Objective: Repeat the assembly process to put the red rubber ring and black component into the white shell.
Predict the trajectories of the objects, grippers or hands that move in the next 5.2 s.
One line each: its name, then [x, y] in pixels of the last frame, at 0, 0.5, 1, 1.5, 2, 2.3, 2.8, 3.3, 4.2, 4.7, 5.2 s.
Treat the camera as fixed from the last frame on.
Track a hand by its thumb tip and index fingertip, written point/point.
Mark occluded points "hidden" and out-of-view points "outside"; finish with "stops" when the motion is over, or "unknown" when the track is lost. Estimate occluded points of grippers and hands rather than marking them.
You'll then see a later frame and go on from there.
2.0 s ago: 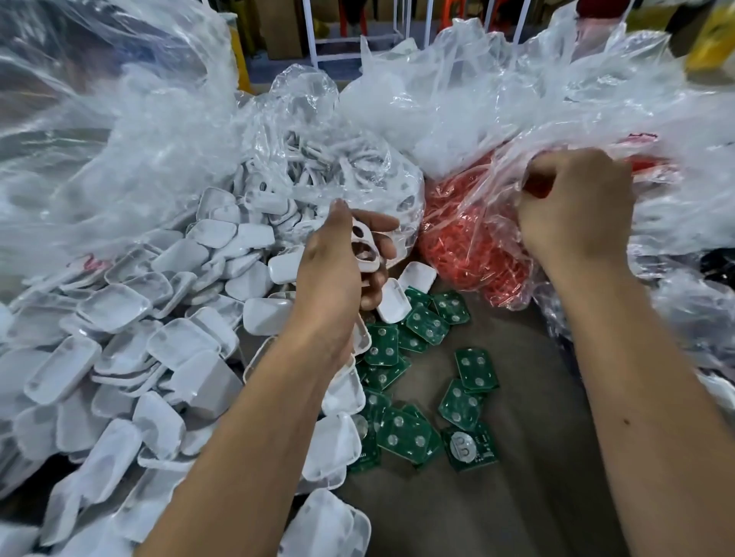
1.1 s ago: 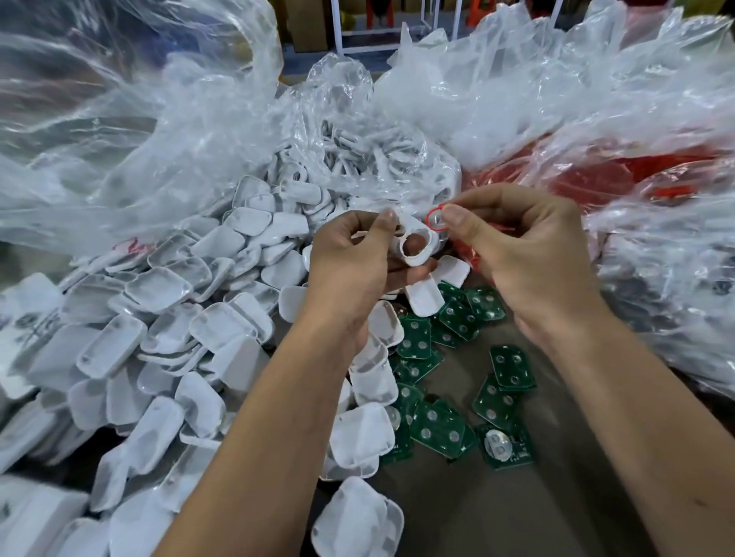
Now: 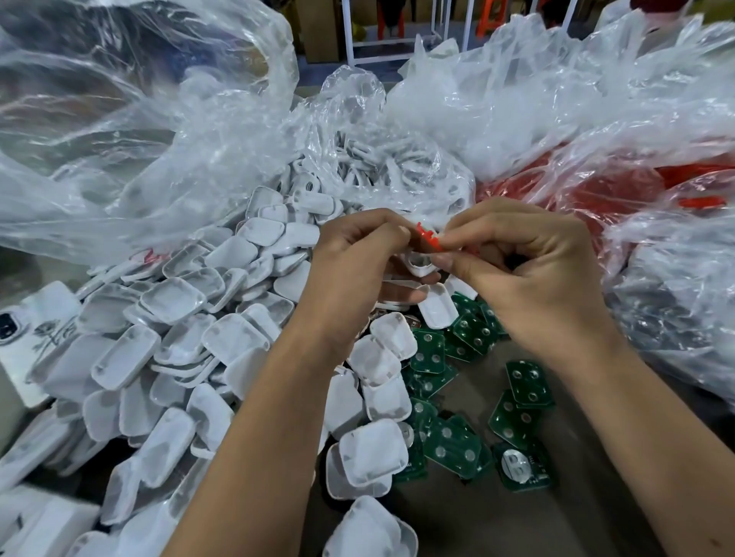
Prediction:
white plastic shell with two holes: [418, 262] [427, 258] [452, 270] [459, 278] [447, 262] [445, 236] [422, 220] [411, 234] [432, 240] [442, 241] [455, 236]
red rubber ring: [427, 235] [429, 239] [457, 235] [452, 239] [438, 228] [472, 202] [454, 220] [451, 222] [443, 233] [445, 237] [455, 228]
left hand: [403, 234]/[429, 248] [411, 238]/[426, 252] [440, 245]/[451, 260] [439, 244]/[459, 264] [430, 235]/[446, 250] [418, 241]/[442, 230] [412, 231]/[418, 213] [416, 234]/[411, 219] [441, 265]/[436, 223] [445, 267]/[438, 228] [459, 273]/[446, 226]
right hand: [433, 256]/[439, 245] [449, 242]/[444, 230] [455, 221]/[465, 209] [460, 223]/[467, 224] [431, 247]/[442, 204] [467, 214]/[477, 184] [448, 235]/[460, 202] [443, 232]/[455, 214] [434, 244]/[447, 215] [433, 247]/[449, 214] [442, 239]/[455, 210]

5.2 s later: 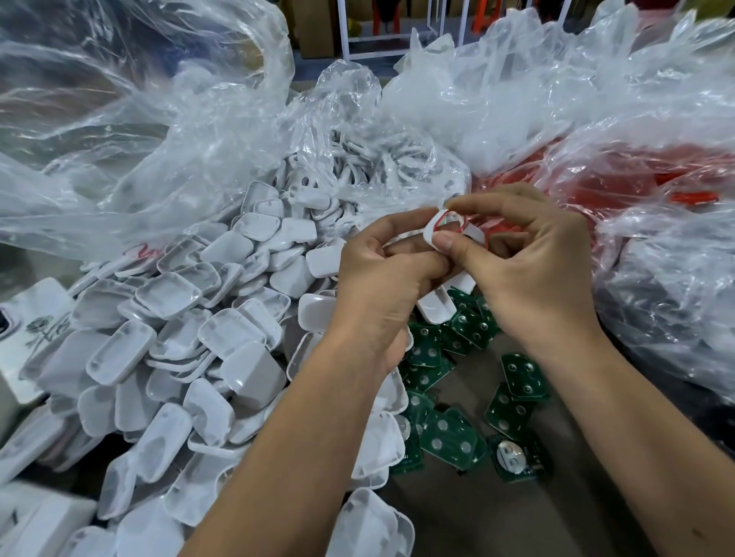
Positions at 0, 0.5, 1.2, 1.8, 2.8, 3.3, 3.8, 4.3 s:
white plastic shell with two holes: [450, 231] [451, 227] [438, 229] [440, 228] [441, 253] [443, 257] [444, 257] [443, 263]
red rubber ring: [450, 223] [444, 224] [436, 228] [439, 227] [439, 244] [441, 244] [440, 245] [439, 260]
left hand: [454, 268]/[441, 221] [422, 239]/[429, 222] [417, 229]/[424, 220] [423, 231]/[426, 219] [416, 235]/[430, 227] [418, 235]/[431, 231] [418, 237]/[431, 229] [425, 241]/[432, 233]
right hand: [437, 234]/[450, 204] [434, 234]/[444, 203] [431, 245]/[438, 214] [432, 246]/[439, 220] [446, 229]/[453, 227] [451, 227]/[454, 227] [447, 228]/[453, 228] [444, 235]/[449, 234]

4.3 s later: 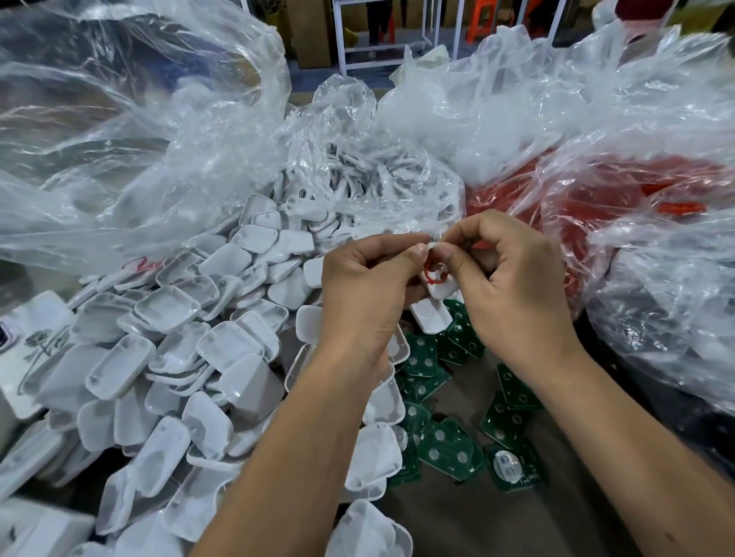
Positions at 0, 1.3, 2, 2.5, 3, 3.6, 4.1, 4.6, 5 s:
white plastic shell with two holes: [438, 273] [429, 246] [428, 244] [427, 248] [432, 251] [442, 260] [441, 257] [433, 247] [430, 242]
red rubber ring: [434, 271] [435, 247] [435, 246] [434, 249] [437, 260] [442, 254] [441, 253] [437, 240] [434, 228]
left hand: [420, 252]/[426, 244] [412, 256]/[421, 239] [409, 259]/[420, 238] [421, 247]/[418, 242] [426, 252]/[421, 245] [427, 252]/[429, 234] [426, 247]/[427, 234] [431, 243]/[428, 216] [432, 240]/[422, 224]
right hand: [438, 246]/[443, 246] [418, 264]/[443, 244] [418, 260]/[440, 236] [419, 271]/[438, 246] [420, 277]/[441, 258] [446, 246]/[450, 241] [452, 239]/[454, 239] [445, 258]/[435, 250] [445, 242]/[448, 223]

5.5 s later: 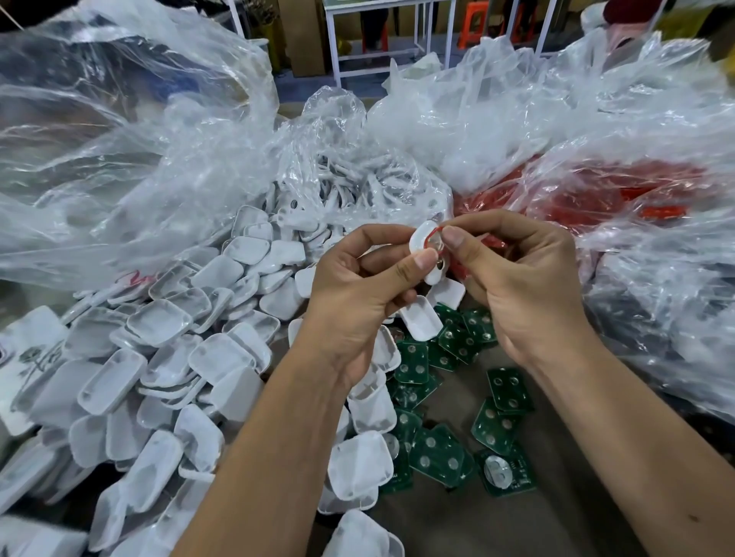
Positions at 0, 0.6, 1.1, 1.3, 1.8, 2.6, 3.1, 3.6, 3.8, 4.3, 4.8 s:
white plastic shell with two holes: [428, 250] [435, 260] [430, 254] [426, 257] [422, 249] [419, 277] [424, 272] [432, 259] [398, 243] [387, 248] [387, 262]
red rubber ring: [434, 240] [432, 248] [426, 246] [421, 249] [423, 252] [421, 259] [421, 256] [410, 252] [405, 250] [395, 255] [396, 271]
black oval component: hidden hidden hidden hidden hidden hidden hidden hidden [472, 284] [434, 267] [429, 258]
left hand: [434, 258]/[420, 240] [419, 262]/[426, 246] [416, 260]/[419, 241] [425, 262]/[418, 246] [422, 268]/[413, 256] [403, 254]/[414, 264] [413, 258]/[416, 245] [415, 267]/[427, 237] [391, 239]/[404, 256] [381, 241]/[392, 257] [381, 262]/[384, 242]
right hand: [446, 236]/[447, 230] [449, 246]/[433, 254] [440, 240]/[434, 244] [436, 244]/[429, 252] [433, 253]/[430, 246] [419, 267]/[415, 272] [427, 263]/[427, 272] [445, 234]/[429, 269] [460, 247]/[435, 247] [428, 277]/[435, 243] [434, 263]/[432, 251]

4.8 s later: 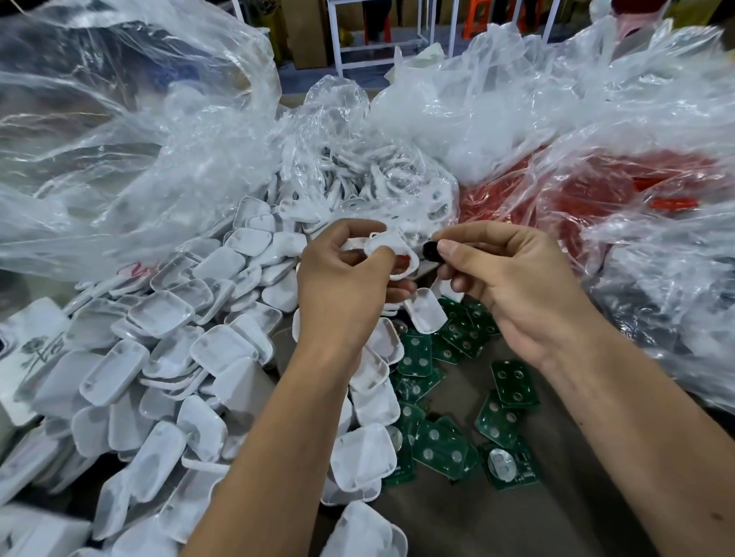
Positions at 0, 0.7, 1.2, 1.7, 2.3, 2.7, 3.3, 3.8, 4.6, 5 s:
white plastic shell with two holes: [390, 254] [391, 252] [389, 249] [386, 235] [399, 246] [389, 233] [382, 237] [381, 235] [397, 247] [402, 260]
red rubber ring: [400, 263] [402, 259] [401, 255] [395, 237] [412, 240] [396, 228] [385, 235] [389, 234] [400, 253] [405, 271]
black oval component: [433, 250] [426, 256] [428, 244] [451, 219] [448, 237] [445, 242] [441, 256] [428, 250] [426, 255] [410, 268]
left hand: [384, 254]/[388, 233] [383, 249]/[398, 222] [389, 244]/[384, 230] [379, 238]/[392, 225] [369, 256]/[392, 227] [386, 239]/[372, 205] [370, 228]/[373, 215] [372, 242]/[376, 211] [386, 243]/[392, 214] [399, 247]/[399, 228]
right hand: [438, 255]/[437, 243] [428, 270]/[427, 247] [430, 254]/[431, 226] [450, 234]/[441, 217] [449, 248]/[421, 223] [448, 251]/[428, 233] [435, 272]/[430, 250] [414, 270]/[428, 239] [432, 264]/[422, 246] [429, 264]/[421, 242]

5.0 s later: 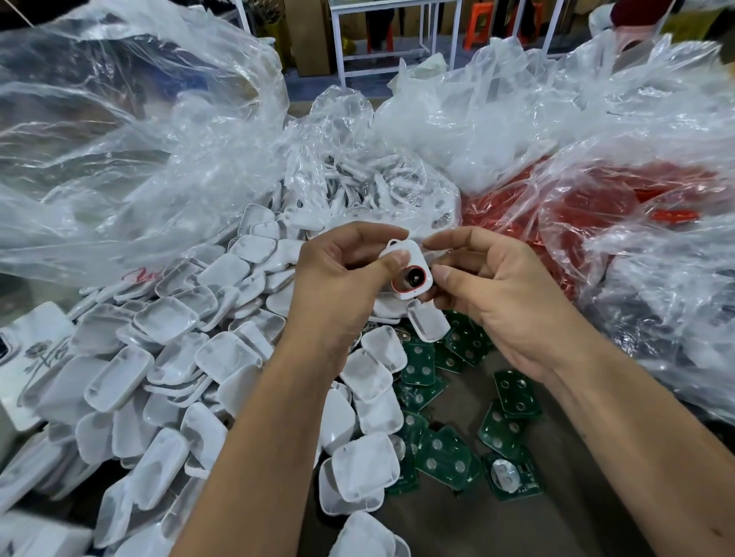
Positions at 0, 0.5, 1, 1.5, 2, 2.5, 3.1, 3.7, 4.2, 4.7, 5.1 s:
white plastic shell with two holes: [405, 269] [415, 270] [424, 264] [424, 256] [422, 258] [426, 265] [429, 263] [424, 264] [427, 264] [419, 259] [426, 245]
red rubber ring: [409, 279] [417, 283] [425, 275] [427, 272] [430, 269] [432, 276] [436, 273] [430, 273] [430, 271] [423, 263] [432, 252]
black oval component: [413, 277] [417, 283] [424, 275] [427, 272] [430, 269] [431, 277] [434, 275] [429, 273] [430, 271] [423, 263] [432, 252]
left hand: [403, 256]/[403, 237] [412, 256]/[408, 242] [417, 261]/[410, 260] [424, 263]/[413, 254] [417, 264]/[410, 258] [419, 257]/[417, 264] [423, 253]/[418, 256] [414, 252]/[416, 259] [413, 251]/[422, 261] [409, 245]/[415, 255] [421, 258]/[419, 253]
right hand: [433, 273]/[424, 251] [419, 279]/[430, 247] [434, 276]/[440, 249] [444, 260]/[439, 249] [424, 282]/[431, 248] [430, 284]/[432, 249] [433, 273]/[427, 252] [433, 275]/[434, 247] [446, 260]/[435, 251] [444, 257]/[433, 248] [455, 254]/[448, 237]

